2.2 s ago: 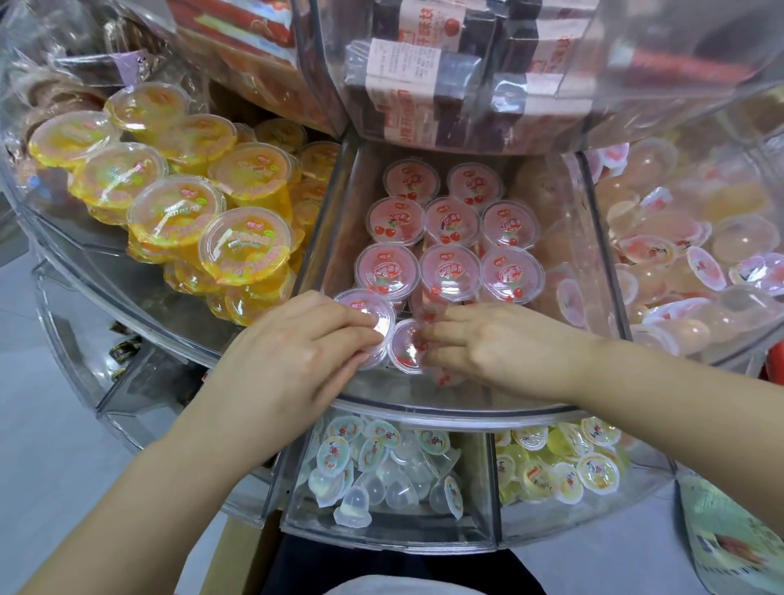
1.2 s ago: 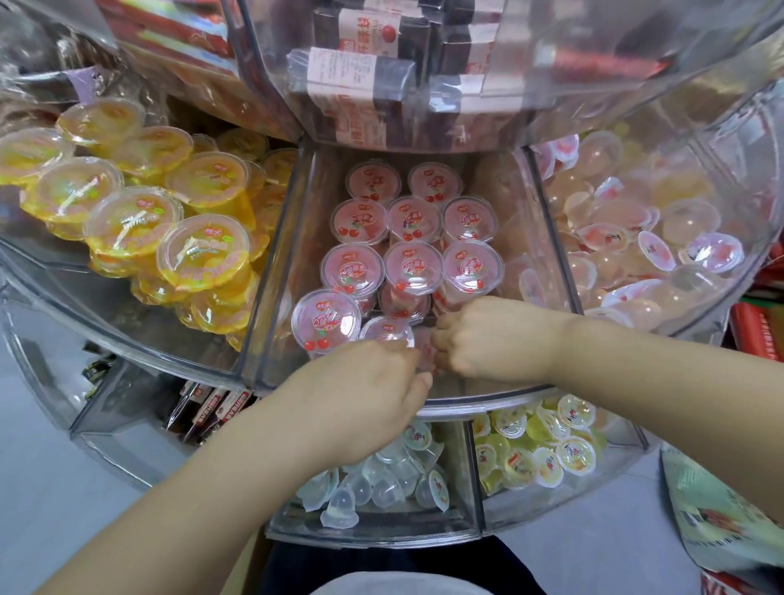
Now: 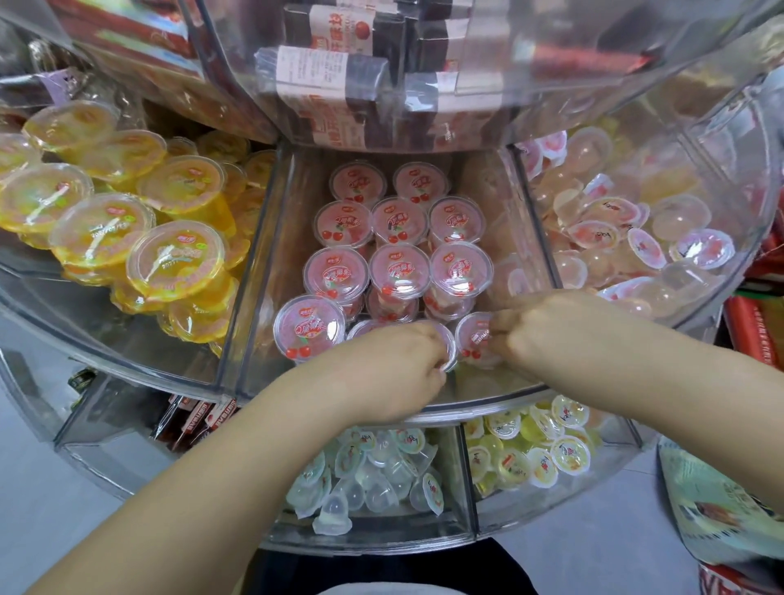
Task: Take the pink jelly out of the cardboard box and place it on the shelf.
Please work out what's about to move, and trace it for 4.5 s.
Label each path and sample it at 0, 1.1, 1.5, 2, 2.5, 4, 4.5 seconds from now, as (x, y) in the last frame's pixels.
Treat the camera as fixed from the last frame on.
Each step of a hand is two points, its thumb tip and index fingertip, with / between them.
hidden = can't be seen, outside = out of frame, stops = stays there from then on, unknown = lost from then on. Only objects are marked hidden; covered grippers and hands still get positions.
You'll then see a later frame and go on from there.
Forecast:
pink jelly cup: hidden hidden hidden hidden hidden (294, 575) outside
left hand: (438, 363)/(434, 364) (374, 345)/(436, 341) (299, 383)/(316, 353) (317, 390)/(322, 346) outside outside outside
right hand: (512, 349)/(501, 356) (503, 333)/(485, 338) (364, 366)/(335, 337) (364, 336)/(346, 311) outside (299, 586)/(296, 560) outside

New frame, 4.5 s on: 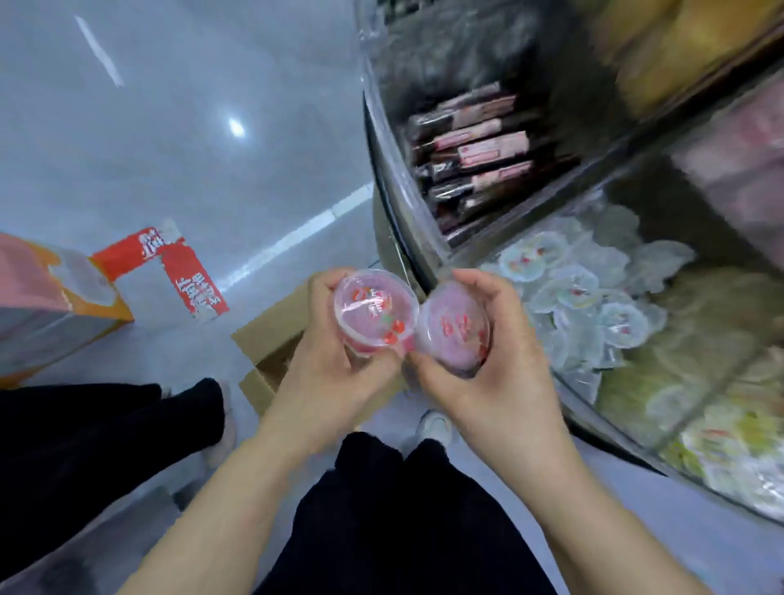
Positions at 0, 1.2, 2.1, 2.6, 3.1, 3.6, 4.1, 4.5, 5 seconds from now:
pink jelly cup: (375, 312) outside outside outside outside outside stops
pink jelly cup: (453, 329) outside outside outside outside outside stops
left hand: (407, 347)/(372, 287) outside outside outside outside outside (321, 403)/(319, 398) (331, 377)/(325, 366) (336, 368)/(320, 363)
right hand: (400, 357)/(443, 279) outside outside outside outside outside (350, 403)/(350, 388) (356, 361)/(354, 349) (346, 363)/(347, 348)

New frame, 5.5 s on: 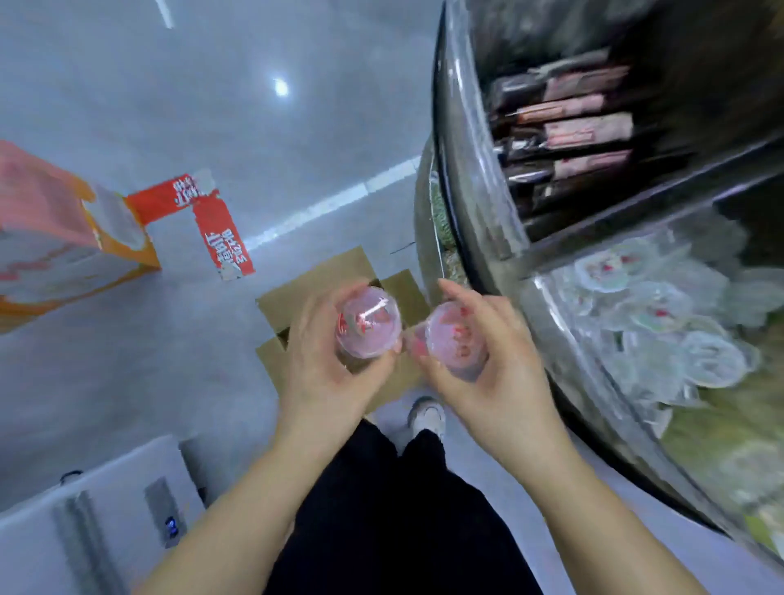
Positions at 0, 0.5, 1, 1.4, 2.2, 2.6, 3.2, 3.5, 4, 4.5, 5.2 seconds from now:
pink jelly cup: (451, 336) hidden hidden hidden outside outside outside outside outside stops

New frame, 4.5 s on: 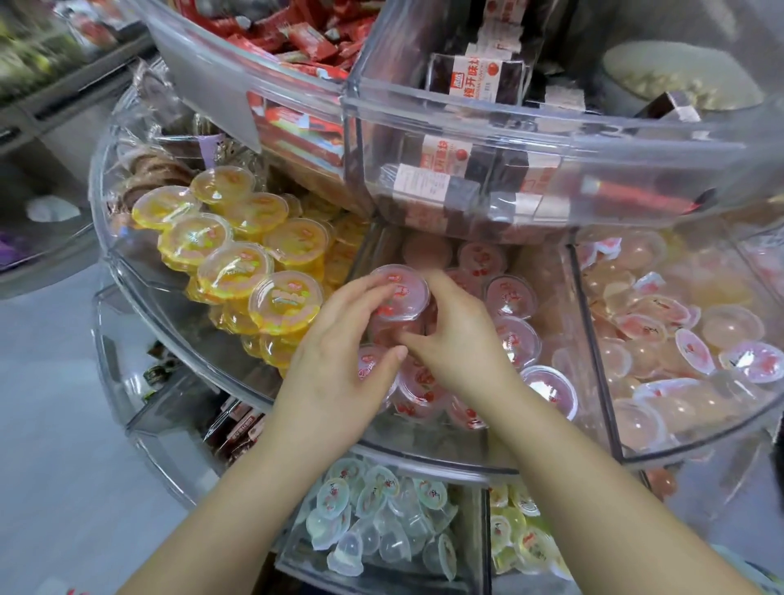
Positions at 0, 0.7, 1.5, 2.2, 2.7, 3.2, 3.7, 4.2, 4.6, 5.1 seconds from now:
pink jelly cup: hidden hidden hidden hidden outside outside outside (127, 520) stops
pink jelly cup: hidden hidden (271, 588) outside outside outside outside (639, 481) (682, 507) outside
left hand: (398, 351)/(396, 285) (259, 587)/(256, 545) outside outside outside outside outside (528, 507)/(544, 481) (401, 445)/(425, 442) (300, 533)/(315, 531)
right hand: (391, 331)/(392, 285) (321, 527)/(306, 523) outside (302, 592)/(300, 583) outside/(290, 590) outside outside (553, 494)/(569, 424) (607, 503)/(603, 431) outside/(521, 532)

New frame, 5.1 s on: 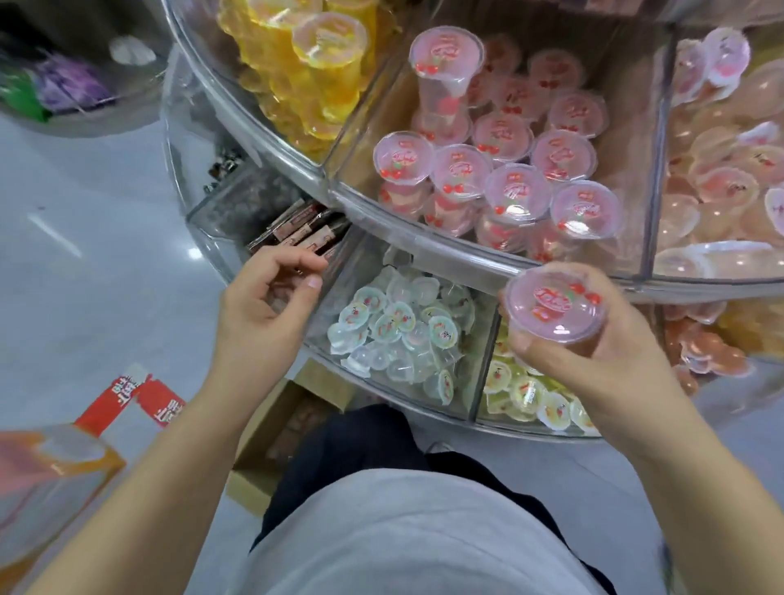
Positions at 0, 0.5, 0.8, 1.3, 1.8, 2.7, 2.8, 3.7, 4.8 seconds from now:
pink jelly cup: (190, 335) (190, 335) (190, 335) (190, 335) (190, 335) (197, 333) (203, 339) (208, 373) (671, 135)
pink jelly cup: (555, 307) (370, 399) (255, 460) (70, 563) outside (111, 359) (116, 364) (65, 386) (563, 93)
left hand: (316, 274)/(328, 260) (244, 441)/(242, 435) (202, 491)/(191, 489) (139, 561)/(106, 520) (53, 474)/outside (132, 362)/(116, 356) (138, 368)/(122, 362) (169, 412)/(115, 358) (555, 169)/(564, 48)
right hand: (507, 347)/(519, 284) (374, 429)/(372, 375) (283, 485)/(266, 439) (115, 592)/(111, 527) (161, 407)/(159, 402) (202, 337)/(192, 325) (204, 336)/(200, 330) (176, 412)/(181, 339) (597, 169)/(659, 46)

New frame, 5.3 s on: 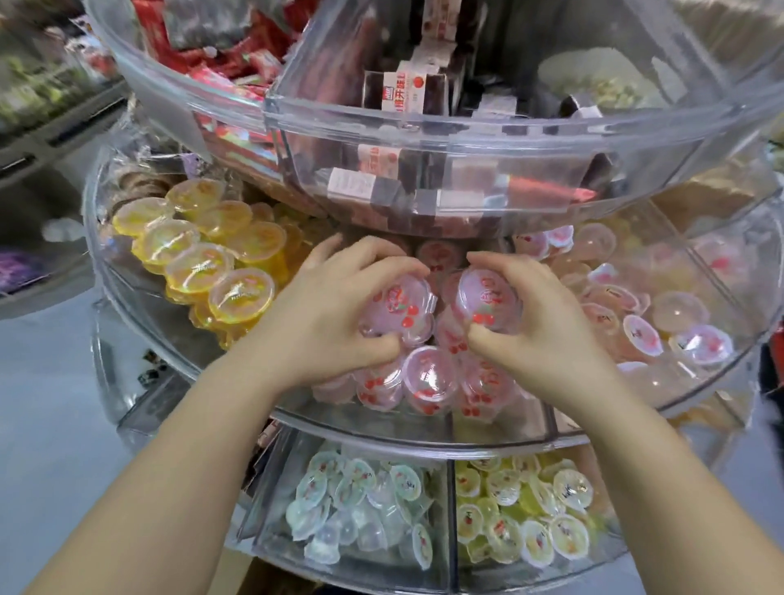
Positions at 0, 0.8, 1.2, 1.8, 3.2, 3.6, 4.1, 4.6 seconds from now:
pink jelly cup: (485, 301) (474, 304) (473, 301) (466, 302) stops
pink jelly cup: (394, 308) (409, 295) stops
pink jelly cup: hidden hidden hidden hidden outside outside outside (225, 420)
pink jelly cup: hidden hidden hidden hidden (283, 591) outside (193, 591) (370, 412)
left hand: (403, 334)/(425, 271) (407, 322)/(433, 260) (412, 326)/(425, 267) (285, 347)/(289, 321) outside outside outside/(158, 568) (288, 436)/(231, 385)
right hand: (467, 326)/(457, 254) (470, 333)/(452, 264) (470, 325)/(457, 263) (415, 323)/(407, 288) outside/(278, 589) outside outside/(198, 562) (352, 460)/(351, 375)

